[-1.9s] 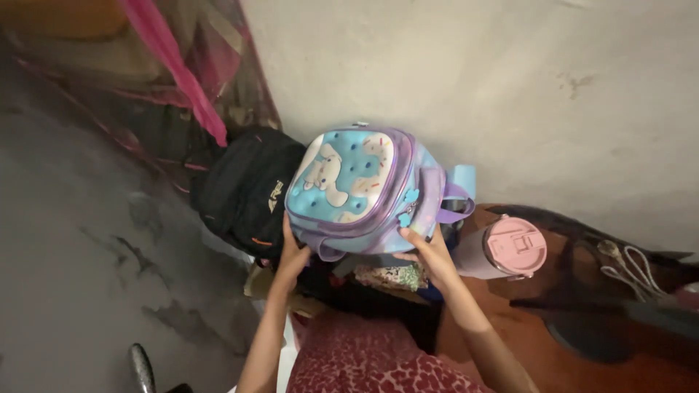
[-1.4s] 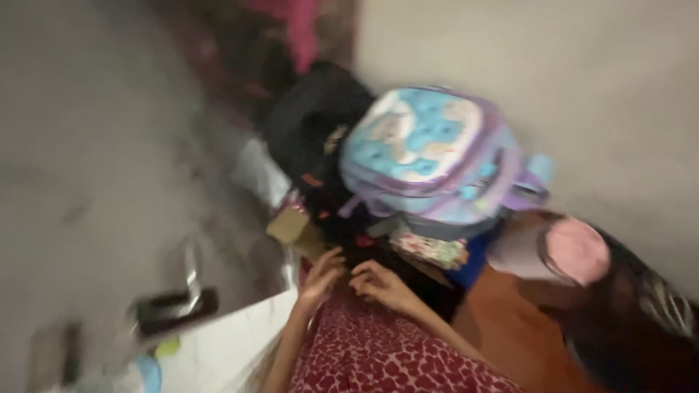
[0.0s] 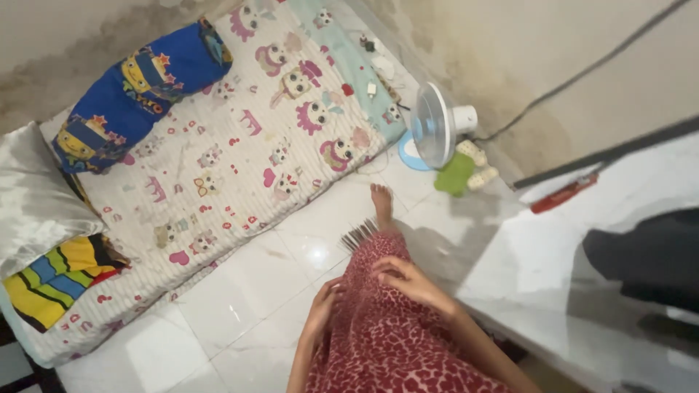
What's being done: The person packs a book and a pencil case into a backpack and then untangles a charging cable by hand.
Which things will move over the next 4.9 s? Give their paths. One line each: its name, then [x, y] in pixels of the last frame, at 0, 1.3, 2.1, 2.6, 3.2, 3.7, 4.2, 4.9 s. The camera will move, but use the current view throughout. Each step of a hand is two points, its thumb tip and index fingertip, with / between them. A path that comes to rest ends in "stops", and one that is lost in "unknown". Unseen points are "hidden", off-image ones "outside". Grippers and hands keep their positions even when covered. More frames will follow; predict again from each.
white charger with cable: [372, 92] [372, 92] [357, 107] [354, 116] [375, 69] [371, 76] [305, 92] [227, 66]
left hand: [338, 289]/[345, 277] [340, 151]/[323, 140] [355, 85]/[351, 71] [370, 70]/[362, 64] [377, 22]/[380, 37] [340, 39]/[346, 50] [246, 66]/[256, 87] outside
right hand: [378, 278]/[371, 270] [376, 129]/[376, 129] [365, 83]/[353, 72] unknown

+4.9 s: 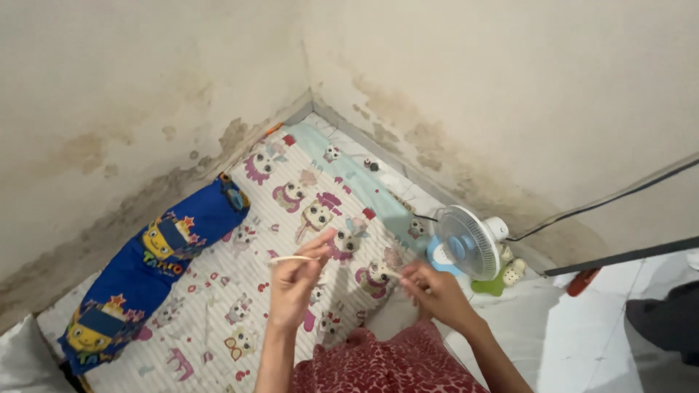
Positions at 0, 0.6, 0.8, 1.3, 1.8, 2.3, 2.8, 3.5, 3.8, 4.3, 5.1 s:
white charger with cable: [322, 260] [402, 275] [410, 279] [375, 260] [459, 344] outside outside outside outside outside outside
left hand: [318, 264]/[329, 254] [389, 290]/[392, 299] [387, 288]/[384, 305] [373, 235]/[398, 211] [482, 362]/[480, 368] outside outside outside outside outside outside
right hand: [404, 285]/[403, 277] [461, 262]/[467, 221] [478, 240]/[473, 230] [457, 324]/[451, 326] outside outside outside outside outside outside outside

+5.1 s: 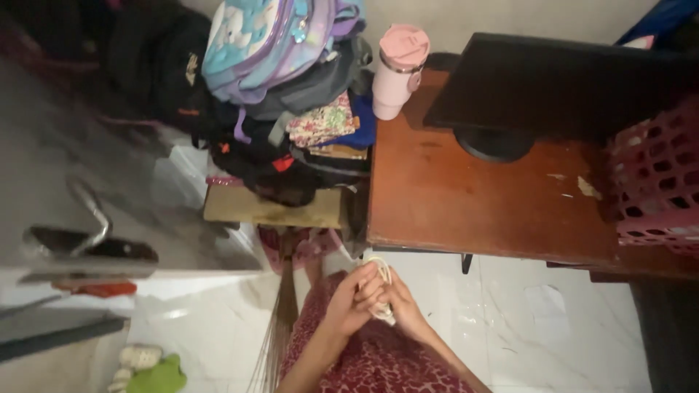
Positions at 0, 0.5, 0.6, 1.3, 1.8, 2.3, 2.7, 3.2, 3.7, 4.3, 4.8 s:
blue and purple cartoon backpack: [273, 46] [273, 46] [273, 46] [228, 15] [214, 10] outside [256, 33] [258, 41] stops
white charger with cable: [379, 289] [403, 183] [401, 178] [386, 152] [386, 152] [386, 152] [386, 152] [398, 163] [404, 169] [423, 212] [442, 198]
cream charger with thin white cable: hidden hidden hidden outside outside [322, 49] [426, 146] [452, 182] [448, 189] stops
left hand: [368, 263]/[363, 280] [346, 111]/[346, 87] [343, 87]/[352, 61] outside outside outside [326, 58]/[333, 36] [368, 193]/[379, 173] [399, 173]/[403, 171] [368, 213]/[370, 191] [427, 221]/[413, 170]
right hand: [387, 283]/[381, 265] [412, 177]/[421, 181] [408, 172]/[421, 175] [368, 114]/[383, 85] [296, 49]/[299, 33] [335, 92]/[343, 94] [422, 176]/[429, 179] [435, 207]/[454, 194] [408, 207]/[425, 188] [479, 209]/[502, 193] [426, 203]/[441, 174]

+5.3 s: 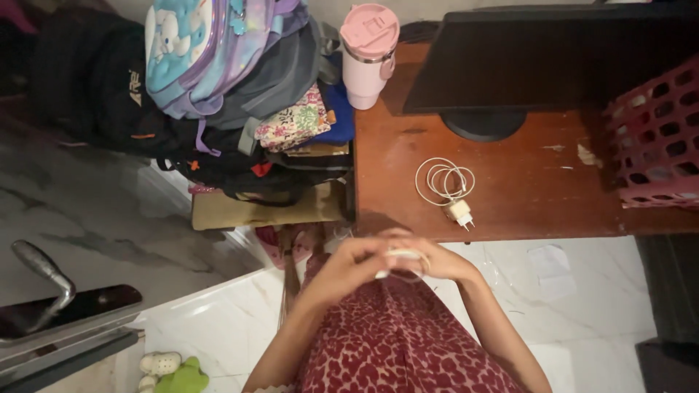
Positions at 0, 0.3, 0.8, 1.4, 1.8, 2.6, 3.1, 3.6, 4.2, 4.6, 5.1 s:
white charger with cable: [401, 262] [344, 223] [335, 215] [359, 221] [382, 228] [349, 209] [384, 219] [358, 208] [392, 223] [411, 249] [377, 222]
left hand: [391, 258]/[382, 267] [313, 217]/[329, 212] [341, 212]/[323, 168] [354, 224]/[360, 225] [369, 227]/[371, 230] [327, 220]/[334, 162] [400, 234]/[411, 211] [367, 226]/[382, 199] [389, 240]/[399, 226] [381, 233]/[410, 242] [348, 223]/[370, 213]
right hand: [393, 268]/[381, 258] [408, 240]/[398, 249] [408, 247]/[404, 243] [447, 226]/[451, 216] [473, 217]/[466, 210] [416, 237]/[417, 233] [417, 256]/[415, 229] [443, 249]/[453, 240] [475, 224]/[473, 231] [438, 219]/[432, 220] [429, 230]/[427, 227]

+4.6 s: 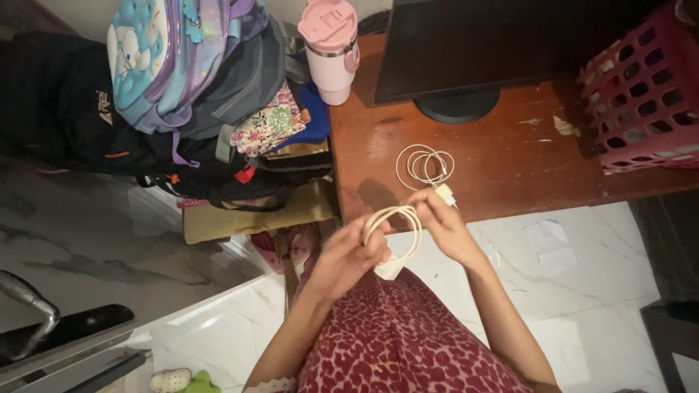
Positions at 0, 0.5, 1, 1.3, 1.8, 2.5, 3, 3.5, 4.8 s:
white charger with cable: [391, 238] [355, 215] [339, 205] [298, 197] [310, 206] [384, 227] [384, 243] [361, 222] [360, 222]
left hand: [358, 226]/[388, 231] [322, 219]/[344, 207] [331, 212]/[336, 205] [277, 205]/[280, 193] [318, 206]/[315, 200] [377, 233]/[390, 238] [368, 231]/[374, 245] [337, 209]/[346, 221] [334, 205]/[342, 224]
right hand: [419, 206]/[413, 208] [412, 218]/[410, 215] [385, 234]/[387, 210] [396, 222]/[401, 205] [386, 260]/[376, 248] [416, 199]/[409, 200] [414, 194]/[409, 183] [389, 236]/[381, 223] [400, 223]/[398, 216]

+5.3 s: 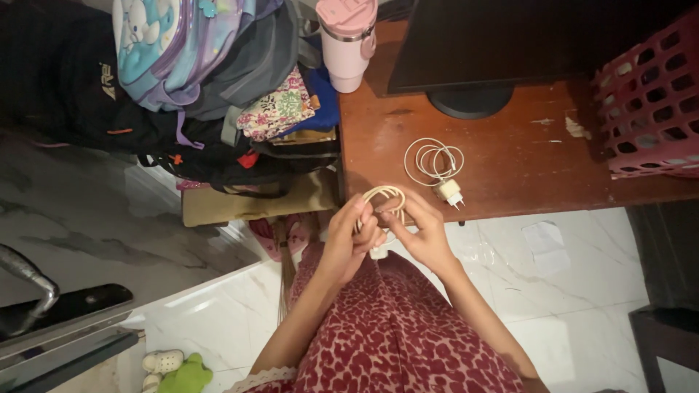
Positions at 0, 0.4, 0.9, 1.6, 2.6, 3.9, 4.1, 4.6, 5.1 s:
white charger with cable: [380, 215] [381, 213] [385, 207] [370, 138] [368, 126] [387, 130] stops
cream charger with thin white cable: [436, 168] [436, 168] [436, 168] [436, 168] [422, 160] [444, 176] [437, 174] [419, 169] [414, 191]
left hand: [357, 199]/[363, 220] [356, 198]/[359, 220] [365, 181]/[363, 200] [368, 118]/[363, 125] [354, 134]/[360, 133] [436, 180]/[434, 189] [439, 175]/[448, 184] [407, 159]/[421, 166] [412, 158]/[413, 185]
right hand: [386, 218]/[385, 209] [397, 221]/[412, 186] [411, 217]/[405, 212] [375, 176]/[381, 172] [409, 172]/[427, 147] [454, 189]/[465, 172] [452, 193]/[459, 185] [538, 212]/[542, 200] [473, 208]/[468, 197]

